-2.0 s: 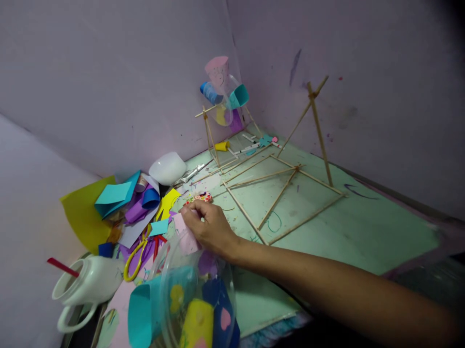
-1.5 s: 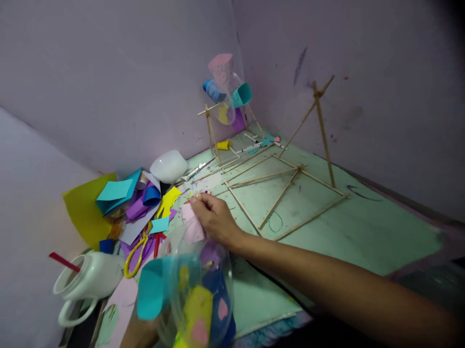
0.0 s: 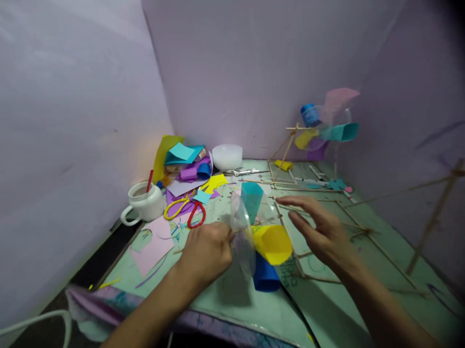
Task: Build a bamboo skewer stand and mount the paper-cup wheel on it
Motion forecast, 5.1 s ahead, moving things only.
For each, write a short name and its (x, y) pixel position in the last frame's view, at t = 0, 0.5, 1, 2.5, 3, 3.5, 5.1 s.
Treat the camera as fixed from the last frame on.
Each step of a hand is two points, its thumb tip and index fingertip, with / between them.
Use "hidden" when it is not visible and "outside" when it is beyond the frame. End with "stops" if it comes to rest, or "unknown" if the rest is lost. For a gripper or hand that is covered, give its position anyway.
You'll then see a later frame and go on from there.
clear plastic wheel with colorful paper cups: (255, 237) (244, 222) (244, 213) (236, 249) (251, 256) (263, 255) (259, 260)
bamboo axle skewer: (263, 243) (247, 237) (231, 232) hidden hidden hidden hidden
left hand: (228, 233)/(227, 246) (222, 245)/(231, 237) (231, 244)/(240, 234) unknown
right hand: (293, 211)/(282, 203) (273, 248)/(285, 235) (262, 230)/(264, 228) (258, 211)/(251, 208) (267, 210)/(266, 223) (274, 206)/(270, 213) (275, 208)/(271, 220)

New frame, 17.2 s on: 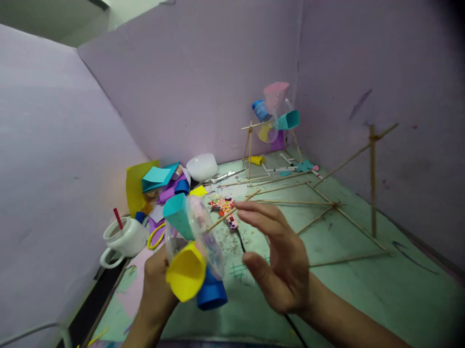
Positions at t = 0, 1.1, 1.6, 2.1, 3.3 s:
clear plastic wheel with colorful paper cups: (195, 247) (191, 250) hidden hidden (167, 225)
bamboo axle skewer: (225, 216) (227, 208) (240, 218) (259, 231) (259, 229)
left hand: (194, 254)/(186, 264) (184, 254)/(185, 256) unknown
right hand: (243, 253)/(237, 214) (245, 224)/(240, 230) (239, 217)/(234, 214) (230, 237)/(223, 242) (245, 226)/(233, 219)

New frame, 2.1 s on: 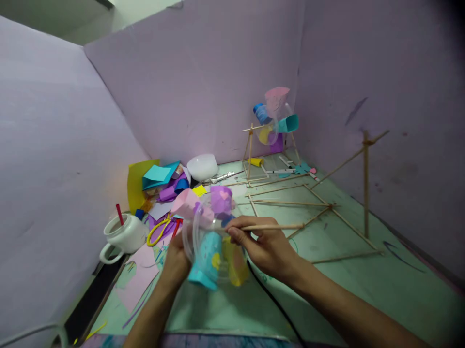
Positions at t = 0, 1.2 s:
right hand: (231, 232)/(224, 238) (245, 223)/(234, 216)

